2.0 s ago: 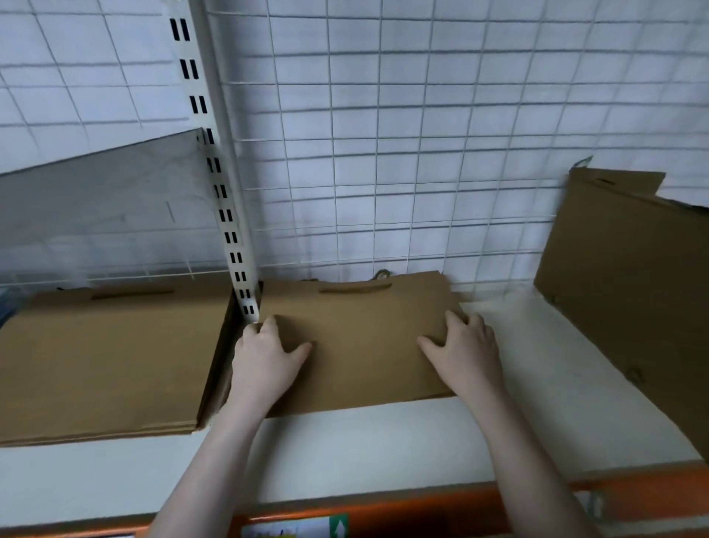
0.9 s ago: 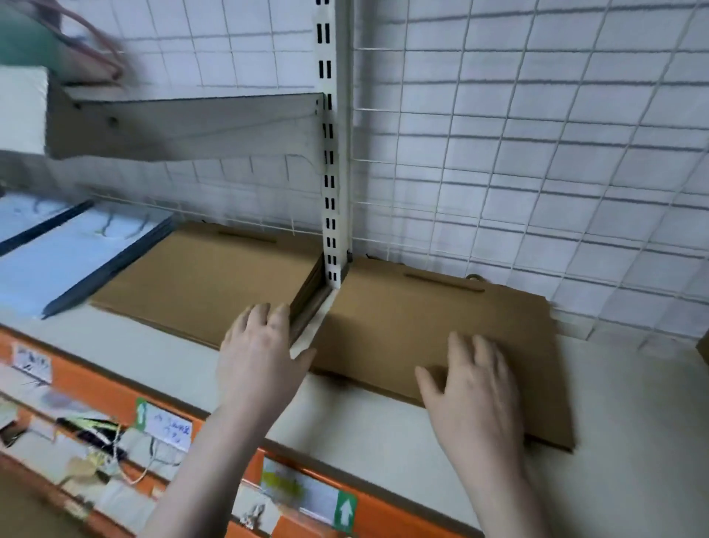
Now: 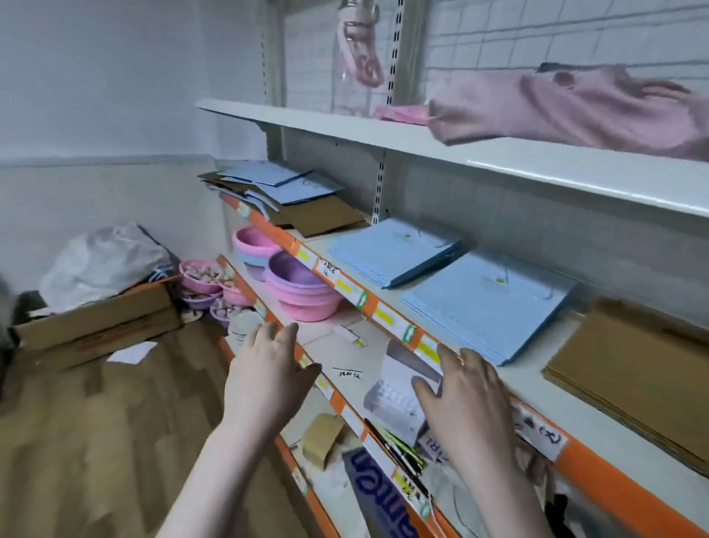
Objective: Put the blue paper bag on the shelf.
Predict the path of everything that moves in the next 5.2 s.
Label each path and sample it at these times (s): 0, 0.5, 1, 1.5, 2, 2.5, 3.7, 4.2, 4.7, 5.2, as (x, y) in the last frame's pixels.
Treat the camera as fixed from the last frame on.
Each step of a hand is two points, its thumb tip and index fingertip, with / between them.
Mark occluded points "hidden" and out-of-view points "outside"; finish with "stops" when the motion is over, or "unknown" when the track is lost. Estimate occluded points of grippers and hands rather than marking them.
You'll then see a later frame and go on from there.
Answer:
light blue Prince paper bag: (264, 172) (264, 172) (264, 172) (264, 172) (266, 176) (266, 172) (262, 214) (327, 256) (431, 272) (476, 287)
left hand: (321, 358)/(296, 321) (242, 241)/(230, 223) (223, 187)/(216, 175) (234, 166)/(233, 158) (266, 170)/(265, 170) (266, 164)/(265, 155) (268, 202)/(271, 194) (332, 237)/(341, 215) (432, 248)/(436, 229) (468, 267)/(461, 252)
right hand: (413, 365)/(436, 330) (310, 248)/(327, 238) (264, 195)/(280, 188) (256, 171)/(273, 168) (267, 175)/(287, 178) (269, 172)/(291, 173) (267, 217)/(272, 225) (333, 267)/(342, 280) (445, 278)/(460, 296) (502, 294)/(526, 309)

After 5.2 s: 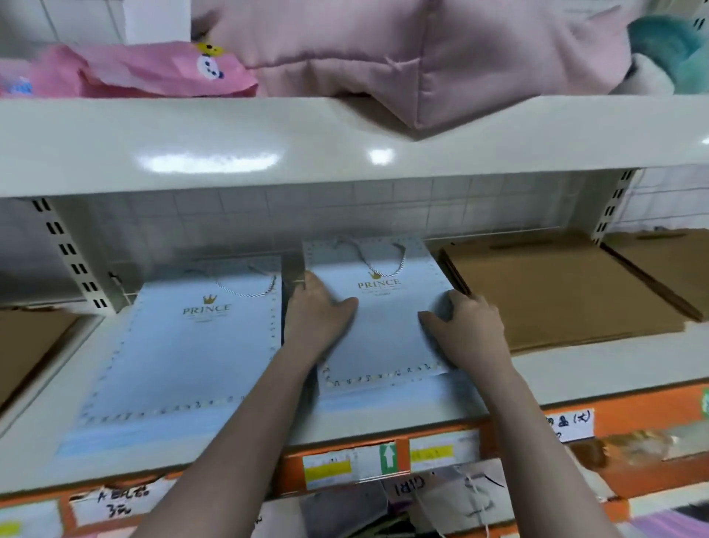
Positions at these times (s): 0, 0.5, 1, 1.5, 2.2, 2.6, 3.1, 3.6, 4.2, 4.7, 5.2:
left hand: (352, 297)/(313, 279) (356, 305)/(317, 294) (342, 304)/(298, 270) (78, 468)/outside unknown
right hand: (424, 307)/(446, 305) (423, 320)/(441, 310) (414, 321)/(434, 288) (207, 419)/(232, 368) outside outside outside outside outside outside outside

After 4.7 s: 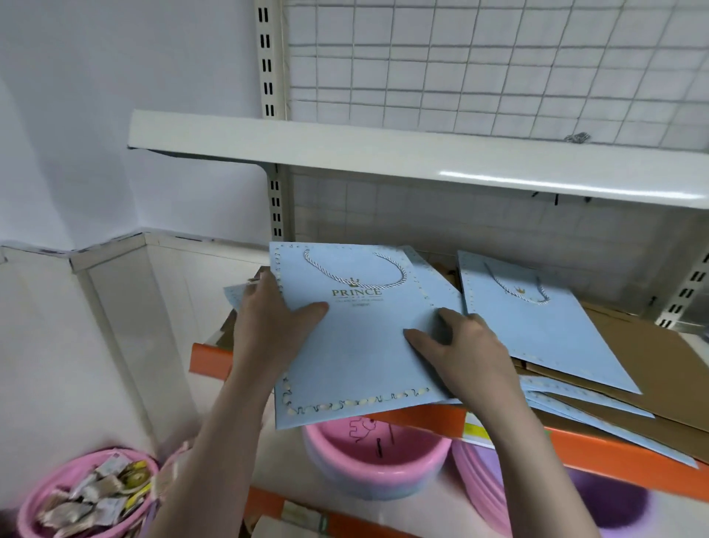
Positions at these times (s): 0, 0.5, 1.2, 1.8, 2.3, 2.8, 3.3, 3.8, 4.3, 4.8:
light blue Prince paper bag: (354, 331) (663, 447) outside outside outside outside outside stops
left hand: (324, 302)/(290, 294) (669, 416)/(583, 369) outside outside outside outside outside outside (654, 490)/(563, 436) (543, 320)/(490, 290)
right hand: (408, 321)/(430, 318) outside outside outside outside outside outside outside outside (618, 361)/(616, 331)

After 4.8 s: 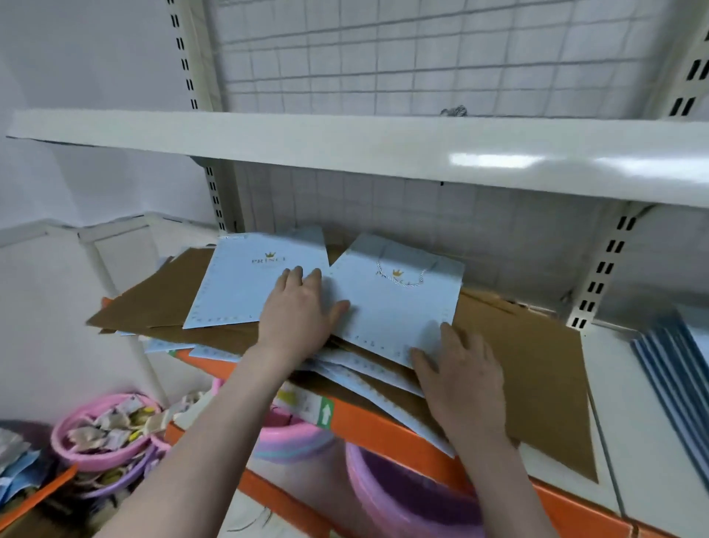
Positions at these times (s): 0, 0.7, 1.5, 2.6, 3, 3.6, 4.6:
light blue Prince paper bag: (393, 297) (390, 301) (376, 302) outside hidden outside outside
left hand: (346, 295)/(314, 264) (379, 272)/(340, 252) (356, 267)/(328, 244) outside unknown
right hand: (415, 341)/(443, 315) (409, 311)/(439, 293) (416, 324)/(444, 310) unknown

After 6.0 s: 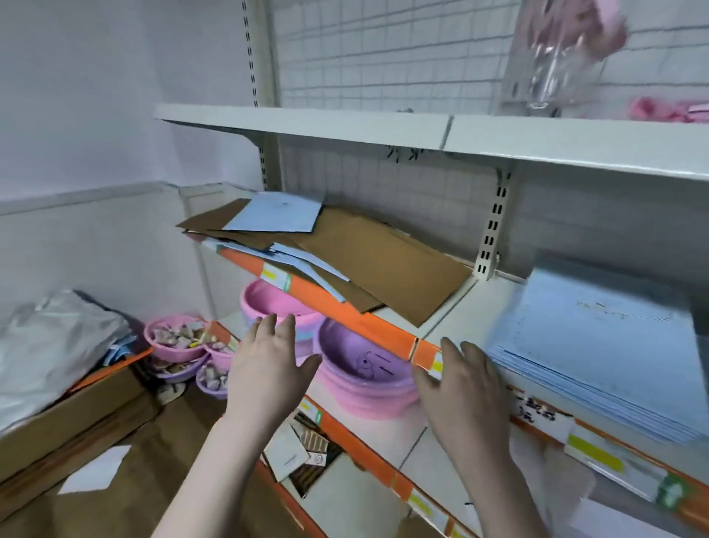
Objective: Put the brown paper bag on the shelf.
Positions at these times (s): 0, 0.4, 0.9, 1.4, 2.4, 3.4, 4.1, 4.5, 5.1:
light blue Prince paper bag: (277, 213) (277, 213) (277, 213) (250, 192) (277, 232) (569, 337) (592, 328) (604, 330) (604, 330)
left hand: (319, 345)/(291, 305) (237, 274)/(220, 251) (252, 209)/(241, 197) (273, 209)/(258, 203) (281, 209)/(295, 203) (548, 292)/(535, 275) (562, 297)/(533, 270) (543, 294)/(513, 259) (355, 262)/(332, 241)
right hand: (417, 358)/(444, 327) (310, 295)/(336, 277) (285, 213)/(303, 204) (284, 210)/(312, 205) (310, 246)/(330, 254) (644, 366)/(682, 390) (652, 346)/(702, 344) (625, 364)/(659, 361) (414, 288)/(437, 277)

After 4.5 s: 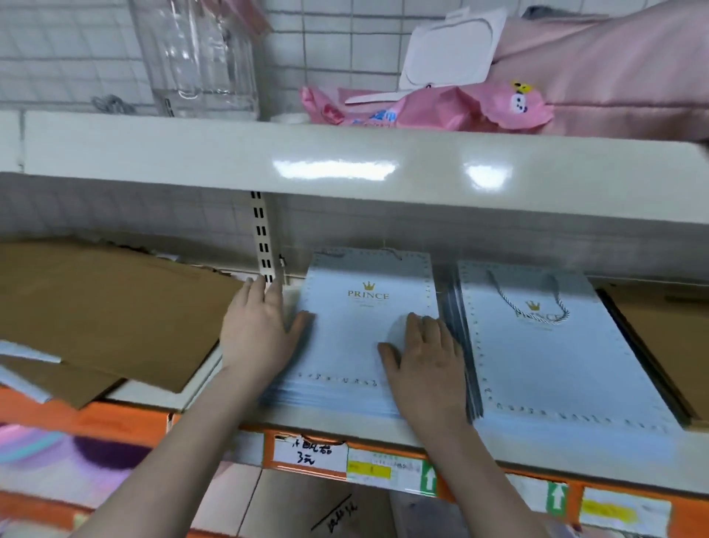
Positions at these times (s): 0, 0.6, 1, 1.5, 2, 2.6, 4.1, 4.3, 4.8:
brown paper bag: (111, 311) (111, 311) (111, 311) (106, 307) (95, 303) (15, 395) outside outside outside
left hand: (307, 307)/(274, 273) (61, 332)/(14, 308) (39, 299)/(11, 273) (73, 296)/(41, 272) (33, 292)/outside outside outside outside outside
right hand: (386, 356)/(412, 339) (158, 345)/(196, 315) (124, 329)/(176, 306) (130, 323)/(175, 297) (167, 302)/(222, 291) (136, 342)/(190, 324) outside outside outside

